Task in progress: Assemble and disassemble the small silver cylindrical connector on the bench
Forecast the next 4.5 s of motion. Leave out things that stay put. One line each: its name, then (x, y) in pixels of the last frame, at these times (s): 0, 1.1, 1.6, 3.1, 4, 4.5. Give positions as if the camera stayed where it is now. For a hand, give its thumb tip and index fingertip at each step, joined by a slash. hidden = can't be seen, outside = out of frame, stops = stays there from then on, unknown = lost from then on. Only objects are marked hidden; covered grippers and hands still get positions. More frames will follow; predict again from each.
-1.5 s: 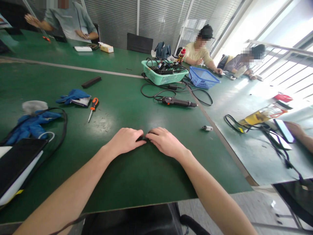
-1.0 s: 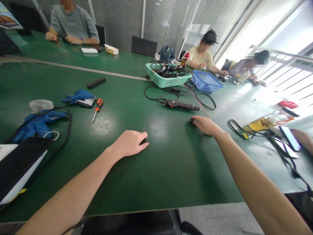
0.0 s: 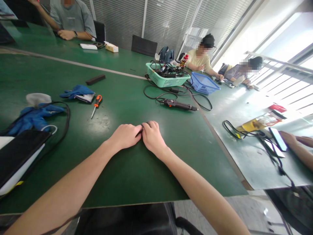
left hand: (141, 133)/(139, 133) (142, 133)/(148, 125) (143, 134)/(150, 125) (146, 141)/(143, 141) stops
right hand: (144, 129)/(139, 127) (151, 139)/(148, 135) (151, 144)/(148, 138) stops

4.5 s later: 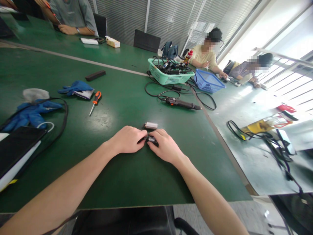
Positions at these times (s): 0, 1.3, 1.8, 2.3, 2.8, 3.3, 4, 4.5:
smaller silver cylindrical connector part: (151, 139) (151, 138) (151, 138) (151, 138) (151, 138) (152, 138) (194, 132) (210, 132)

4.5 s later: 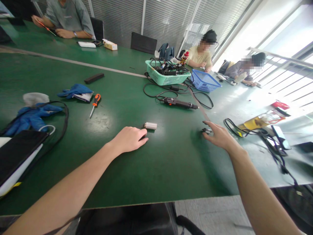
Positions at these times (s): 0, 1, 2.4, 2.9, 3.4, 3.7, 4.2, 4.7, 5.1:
larger silver cylindrical connector part: (151, 126) (153, 137) (152, 137) (152, 137) (152, 137) (152, 137) (152, 137) (152, 137) (151, 134)
right hand: (204, 133)/(203, 122) (151, 142)/(148, 135) (150, 141)/(147, 134) (150, 141)/(147, 134) (150, 141)/(147, 134) (150, 141)/(147, 134) (150, 141)/(147, 134) (150, 141)/(147, 132) (155, 137)/(148, 133)

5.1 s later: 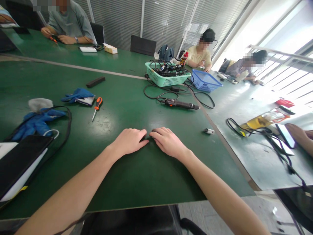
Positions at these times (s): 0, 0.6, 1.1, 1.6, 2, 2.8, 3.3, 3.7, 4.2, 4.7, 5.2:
larger silver cylindrical connector part: (152, 136) hidden hidden (144, 130) (150, 131) (152, 131) (151, 127) (151, 124) stops
smaller silver cylindrical connector part: (209, 131) (209, 131) (209, 131) (209, 131) (209, 131) (152, 138) (154, 141) stops
left hand: (148, 140)/(143, 139) (147, 140)/(142, 139) (146, 140)/(142, 138) (141, 133)/(138, 133) (141, 134)/(140, 134) (146, 140)/(144, 140) (148, 143)/(146, 143) stops
right hand: (156, 139)/(150, 135) (205, 126)/(202, 123) (175, 131)/(171, 127) (145, 133)/(143, 125) (159, 137)/(155, 132) (154, 142)/(151, 136) (155, 145)/(153, 140) (152, 141)/(150, 128) (153, 138)/(150, 129) (154, 136)/(152, 127) (156, 135)/(153, 128)

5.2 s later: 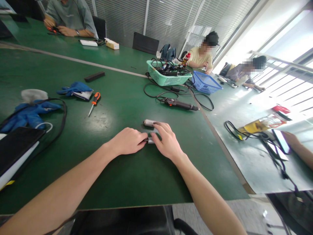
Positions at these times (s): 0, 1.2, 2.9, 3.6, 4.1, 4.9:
right hand: (154, 134)/(151, 126) (151, 143)/(148, 138) stops

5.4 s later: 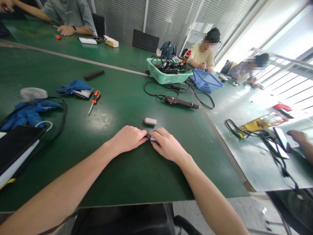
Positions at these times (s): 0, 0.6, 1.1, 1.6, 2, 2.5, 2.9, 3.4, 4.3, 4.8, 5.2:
larger silver cylindrical connector part: (150, 121) (150, 121) (150, 121) (148, 126) (149, 137) stops
smaller silver cylindrical connector part: (153, 138) (179, 134) (201, 130) stops
left hand: (148, 138)/(142, 139) (148, 140)/(143, 139) (146, 139)/(143, 138) (140, 133)/(138, 132) (143, 140)/(141, 138) stops
right hand: (153, 142)/(147, 136) (199, 132)/(193, 128) (193, 131)/(190, 120) (147, 128)/(146, 123) (148, 141)/(145, 135) stops

